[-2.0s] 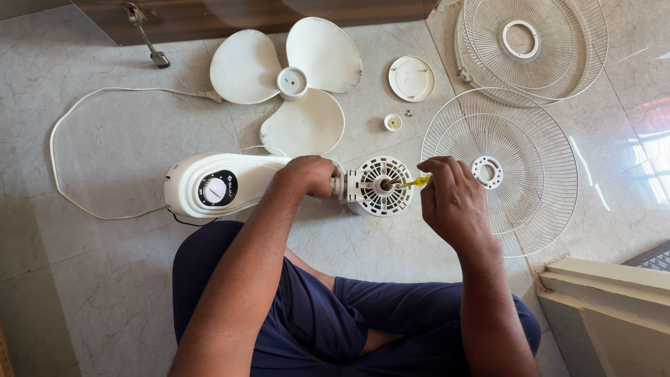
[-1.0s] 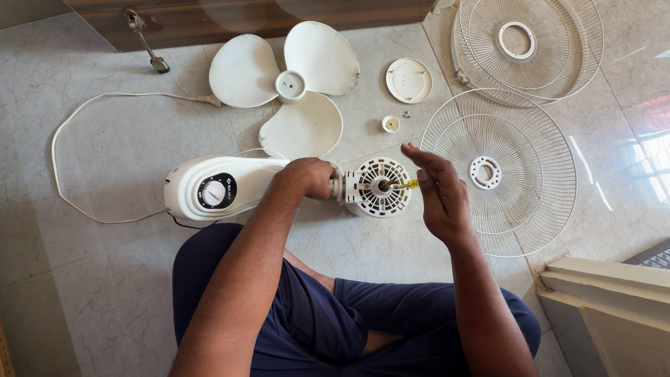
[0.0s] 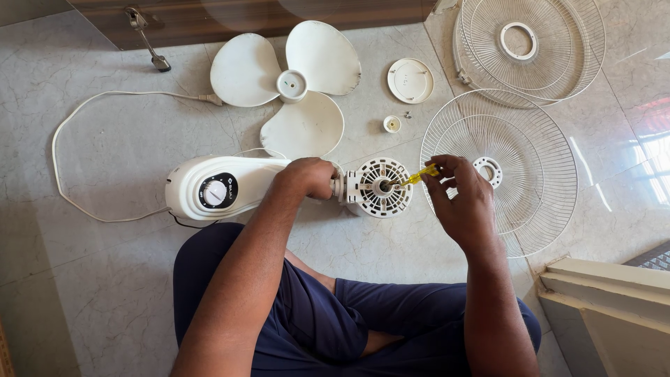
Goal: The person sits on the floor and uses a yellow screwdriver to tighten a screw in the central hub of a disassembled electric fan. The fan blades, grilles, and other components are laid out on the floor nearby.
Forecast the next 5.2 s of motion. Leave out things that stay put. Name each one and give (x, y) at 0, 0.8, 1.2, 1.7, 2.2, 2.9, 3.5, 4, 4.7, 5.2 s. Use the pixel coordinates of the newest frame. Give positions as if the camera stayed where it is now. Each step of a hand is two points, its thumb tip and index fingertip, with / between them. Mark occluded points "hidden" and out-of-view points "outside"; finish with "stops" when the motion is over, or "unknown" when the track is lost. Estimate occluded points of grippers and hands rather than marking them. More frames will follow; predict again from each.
right hand: (423, 175)/(433, 160) (413, 178)/(419, 157) (421, 180)/(419, 155) (416, 181)/(416, 163) (427, 183)/(424, 164) (422, 167)/(431, 174) (418, 180)/(423, 165) (423, 183)/(427, 163) (417, 181)/(420, 169) (425, 184)/(429, 174)

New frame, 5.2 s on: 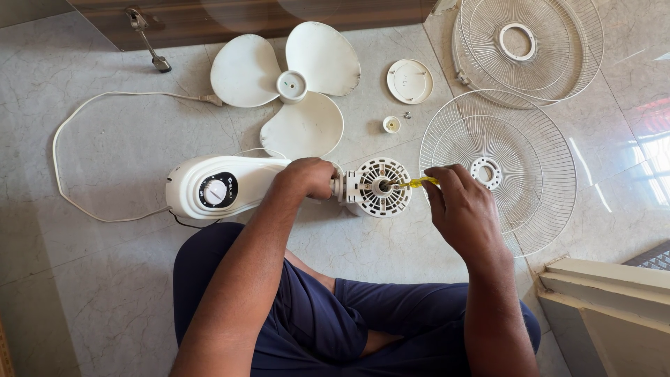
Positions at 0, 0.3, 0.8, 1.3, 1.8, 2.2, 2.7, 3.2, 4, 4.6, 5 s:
yellow screwdriver: (416, 183) (415, 183) (412, 180) (412, 182) (448, 171) (440, 180) (432, 179) (447, 173) (422, 196) (447, 182) (425, 174)
left hand: (317, 194)/(327, 187) (318, 195)/(328, 187) (317, 194)/(326, 188) (317, 194)/(327, 186) (317, 191)/(328, 186) (317, 190)/(326, 185) (318, 191)/(329, 184) (318, 191)/(325, 187) (316, 192)/(331, 187) (319, 189)/(342, 164) (318, 187)/(341, 167)
right hand: (425, 184)/(429, 174) (424, 187)/(425, 171) (408, 184)/(418, 166) (420, 186)/(418, 172) (465, 154)/(474, 139) (457, 159)/(453, 149) (436, 157)/(443, 146) (457, 155)/(457, 153) (412, 177)/(411, 176) (460, 169)/(459, 163) (435, 174)/(441, 163)

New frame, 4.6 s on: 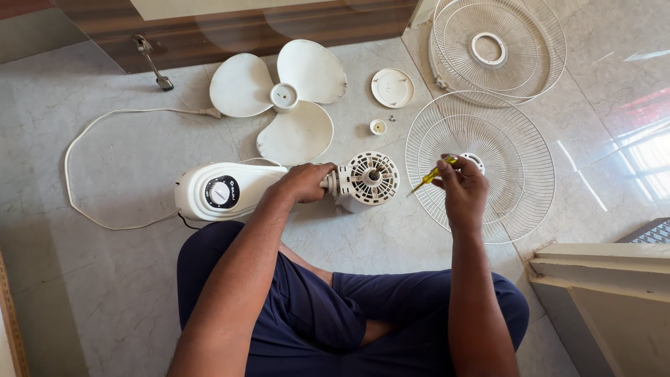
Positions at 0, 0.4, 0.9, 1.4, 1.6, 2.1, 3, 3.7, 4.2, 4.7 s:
yellow screwdriver: (431, 176) (410, 168) (404, 169) (399, 169) stops
right hand: (441, 162)/(441, 158) (419, 167)/(423, 157) (410, 168)/(415, 156) (398, 165)/(412, 160) (398, 158)/(410, 154) (408, 160)/(410, 144) (399, 165)/(409, 152) (400, 161)/(412, 150) (399, 168)/(401, 151) (399, 161)/(418, 169)

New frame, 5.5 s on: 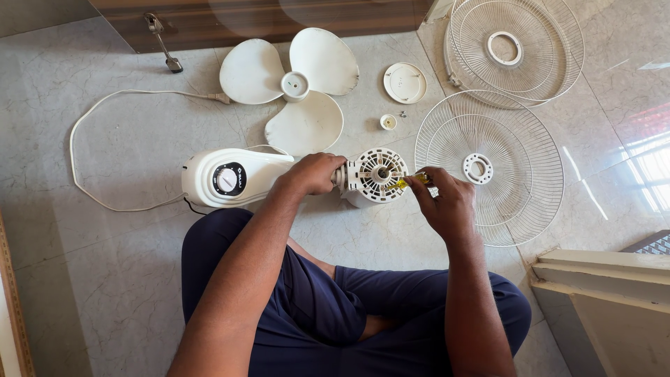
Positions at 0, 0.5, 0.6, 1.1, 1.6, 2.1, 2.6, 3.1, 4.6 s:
yellow screwdriver: (404, 182) (399, 184) (399, 184) (398, 185) (396, 184) (426, 170) (417, 171) (414, 171) (409, 173)
right hand: (407, 179)/(421, 173) (403, 183)/(411, 175) (403, 184)/(411, 175) (400, 185)/(409, 176) (403, 166)/(414, 194) (436, 167)/(449, 167) (425, 167)/(436, 166) (423, 163)/(436, 170) (412, 159)/(415, 163)

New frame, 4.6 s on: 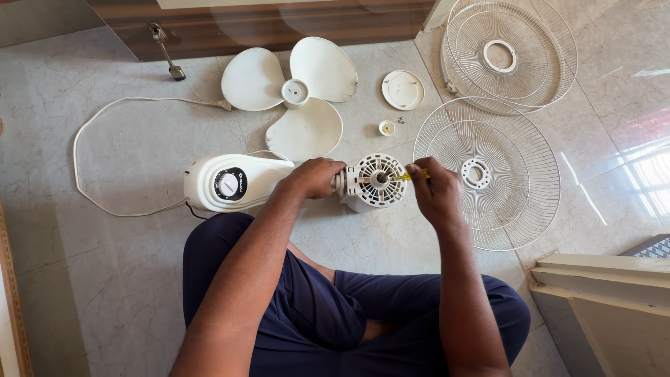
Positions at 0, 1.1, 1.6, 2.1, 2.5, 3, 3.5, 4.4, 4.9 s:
yellow screwdriver: (407, 177) (427, 165) (407, 164) (401, 164) (391, 159) (396, 162) (381, 181) stops
white fan body with motor: (273, 177) (277, 181) (281, 183) (282, 183) (283, 183) stops
right hand: (410, 164)/(412, 168) (436, 151)/(439, 167) (408, 155)/(421, 161) (398, 157)/(413, 158) (390, 147)/(397, 152) (392, 148)/(420, 172) (381, 175)/(402, 185) (384, 161)/(402, 181) (388, 160)/(404, 183)

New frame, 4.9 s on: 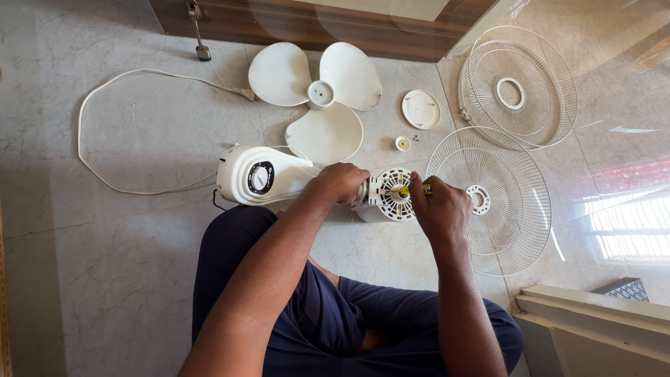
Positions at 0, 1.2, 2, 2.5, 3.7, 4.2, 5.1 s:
right hand: (413, 175)/(423, 198) (420, 166)/(425, 181) (412, 178)/(419, 186) (409, 177)/(416, 186) (407, 173)/(412, 172) (422, 186)/(418, 179) (401, 177)/(421, 164)

